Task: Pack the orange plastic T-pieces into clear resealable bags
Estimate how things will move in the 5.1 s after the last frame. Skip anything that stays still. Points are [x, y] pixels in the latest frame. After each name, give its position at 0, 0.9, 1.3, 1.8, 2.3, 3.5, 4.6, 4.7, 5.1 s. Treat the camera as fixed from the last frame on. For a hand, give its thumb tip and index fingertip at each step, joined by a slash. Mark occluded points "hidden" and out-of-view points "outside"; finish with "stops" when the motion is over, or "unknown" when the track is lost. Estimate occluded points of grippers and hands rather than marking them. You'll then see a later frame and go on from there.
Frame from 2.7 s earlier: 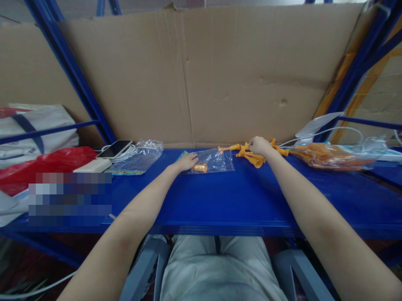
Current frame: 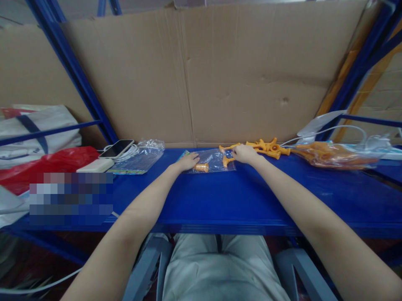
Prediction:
orange plastic T-piece: [232, 160] [225, 161] [223, 164] [226, 165] [223, 163] [206, 159] [203, 157] stops
left hand: [199, 158]/[199, 154] [200, 158]/[200, 155] [202, 159]/[201, 155] [202, 159]/[201, 155] [197, 148]/[200, 150] [192, 145]/[198, 148] stops
right hand: [233, 152]/[234, 154] [226, 151]/[226, 155] [220, 155]/[221, 157] [227, 163]/[226, 162] [232, 165]/[232, 163] [212, 162]/[215, 159] stops

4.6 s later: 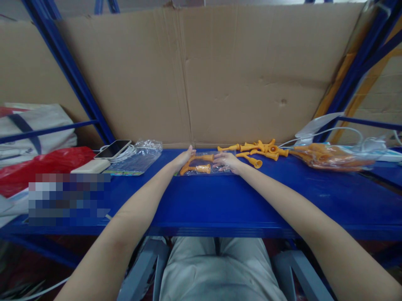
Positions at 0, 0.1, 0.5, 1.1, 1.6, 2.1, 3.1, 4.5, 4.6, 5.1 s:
orange plastic T-piece: [251, 160] [251, 160] [251, 160] [251, 160] [251, 160] [251, 160] [251, 160] [247, 166] [248, 164] [239, 163]
left hand: [190, 144]/[197, 149] [190, 145]/[197, 149] [192, 145]/[198, 150] [202, 158]/[201, 156] [202, 158]/[201, 155] [202, 158]/[201, 156] [197, 157]/[197, 154] [195, 157]/[195, 155] [196, 157]/[197, 159] [200, 157]/[196, 162]
right hand: [212, 161]/[212, 157] [213, 161]/[212, 157] [212, 161]/[212, 159] [212, 161]/[213, 160] [213, 161]/[213, 161] [212, 161]/[213, 161] [256, 156]/[255, 160] [256, 164]/[251, 165] [257, 161]/[253, 160] [248, 162]/[244, 163]

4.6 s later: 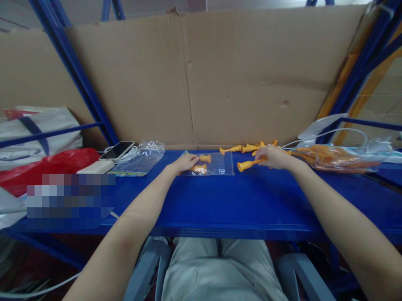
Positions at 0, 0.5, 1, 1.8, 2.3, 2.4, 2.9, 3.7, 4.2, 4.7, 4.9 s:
clear resealable bag with printed header: [207, 164] [210, 168] [212, 168] [210, 170] [209, 168] [209, 168] [215, 170] [222, 172] stops
orange plastic T-piece: [198, 169] [198, 172] [198, 174] hidden hidden hidden [200, 174] [208, 176] stops
orange plastic T-piece: [202, 158] [205, 164] [206, 164] [199, 162] [199, 162] [199, 162] [208, 165] [216, 167] stops
orange plastic T-piece: [251, 165] [242, 164] [238, 166] [249, 162] [242, 164] [239, 164] [230, 162] [230, 162] [225, 159] [223, 160] [220, 160]
left hand: [199, 158]/[199, 160] [202, 158]/[198, 163] [201, 153]/[203, 156] [226, 170]/[239, 171] [225, 167]/[233, 171] [226, 168]/[234, 172] [201, 152]/[199, 144] [207, 153]/[206, 152] [206, 151]/[206, 152] stops
right hand: [259, 162]/[255, 162] [250, 163]/[246, 164] [246, 167]/[242, 167] [259, 162]/[255, 164] [250, 165]/[245, 166] [244, 165]/[240, 165] [238, 164]/[234, 162] [237, 164]/[235, 163] [236, 162]/[240, 155] [233, 163]/[237, 161] [234, 166]/[234, 159]

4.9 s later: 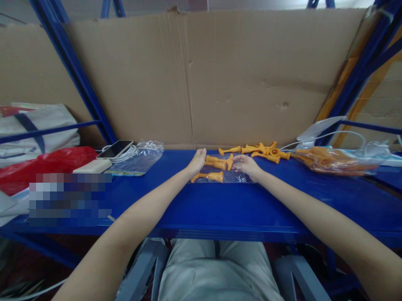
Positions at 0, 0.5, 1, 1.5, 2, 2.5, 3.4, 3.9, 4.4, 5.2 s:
orange plastic T-piece: hidden hidden hidden hidden hidden hidden [277, 152] [270, 142] [248, 159] [240, 166]
left hand: [204, 149]/[207, 153] [208, 151]/[212, 156] [210, 152]/[214, 156] [211, 150]/[215, 160] [216, 154]/[216, 167] [214, 154]/[214, 168] [212, 156]/[213, 168] [216, 160]/[212, 169] [218, 162]/[216, 168] [202, 153]/[199, 154]
right hand: [233, 167]/[233, 160] [230, 166]/[230, 159] [226, 172]/[224, 171] [226, 173]/[222, 170] [225, 178]/[221, 176] [238, 163]/[235, 166] [278, 153]/[276, 151] [268, 142]/[267, 141] [248, 159]/[246, 158] [251, 163]/[245, 162]

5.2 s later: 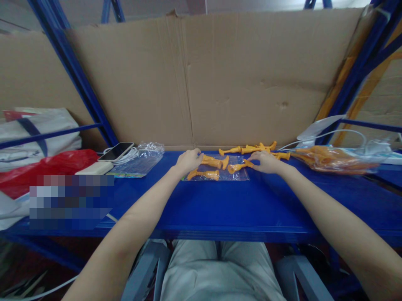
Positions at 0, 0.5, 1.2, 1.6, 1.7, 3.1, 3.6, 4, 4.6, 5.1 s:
orange plastic T-piece: [210, 163] [211, 164] [209, 163] [210, 163] [210, 163] [207, 164] [205, 163] stops
orange plastic T-piece: [216, 160] [216, 160] [215, 160] [215, 161] [215, 161] [214, 160] [211, 159] [209, 157] [208, 157] [212, 158]
orange plastic T-piece: [241, 166] [242, 167] [230, 166] [228, 169] [228, 168] [212, 168] [210, 166] stops
orange plastic T-piece: hidden hidden [267, 157] [267, 157] [267, 157] [267, 157] [265, 156] [250, 161] [249, 163] [243, 160]
left hand: [202, 153]/[200, 154] [205, 162]/[198, 157] [203, 161]/[191, 168] [207, 159]/[194, 175] [207, 158]/[195, 175] [201, 162]/[195, 166] [198, 159]/[192, 173] [194, 157]/[188, 160] [195, 157]/[189, 161] [197, 158]/[192, 162]
right hand: [251, 163]/[246, 162] [247, 165]/[245, 165] [236, 167]/[233, 166] [235, 170]/[232, 170] [234, 171]/[232, 171] [230, 173]/[226, 169] [265, 161]/[267, 158] [256, 156]/[250, 157] [253, 162]/[246, 163] [247, 159]/[243, 159]

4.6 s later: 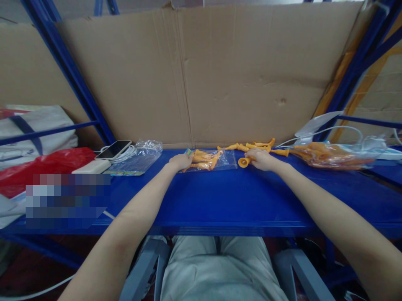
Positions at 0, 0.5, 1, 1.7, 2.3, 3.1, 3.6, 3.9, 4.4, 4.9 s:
clear resealable bag with printed header: [210, 161] [213, 162] [219, 165] [225, 165] [226, 165] [224, 165] [224, 165] [225, 165] [221, 170] [222, 173]
orange plastic T-piece: [198, 166] [200, 167] [209, 170] [212, 171] [215, 171] [216, 171] [215, 171] [214, 171] [217, 179] [224, 187]
orange plastic T-piece: [200, 159] [202, 159] [210, 161] [215, 162] [215, 161] [216, 161] [215, 160] [215, 161] [214, 169] [214, 172]
orange plastic T-piece: [207, 155] [210, 155] [218, 157] [222, 158] [223, 157] [223, 158] [223, 158] [222, 158] [220, 163] [221, 167]
orange plastic T-piece: [205, 161] [208, 163] [216, 165] [221, 167] [223, 166] [222, 166] [222, 166] [221, 166] [223, 171] [227, 172]
orange plastic T-piece: [247, 160] [241, 157] [230, 160] [229, 163] [231, 164] [229, 164] [228, 163] [228, 163] [230, 166] [236, 171]
left hand: [193, 154]/[187, 159] [196, 156]/[191, 159] [205, 157]/[203, 165] [213, 158]/[205, 170] [211, 152]/[208, 166] [213, 155]/[210, 166] [211, 159]/[206, 161] [210, 159]/[213, 157] [213, 155]/[210, 162] [208, 154]/[207, 161]
right hand: [251, 159]/[244, 160] [245, 156]/[241, 156] [234, 163]/[233, 164] [239, 157]/[237, 154] [234, 159]/[242, 163] [233, 161]/[241, 168] [236, 156]/[242, 165] [244, 144]/[243, 159] [240, 157]/[243, 159] [239, 155]/[249, 160]

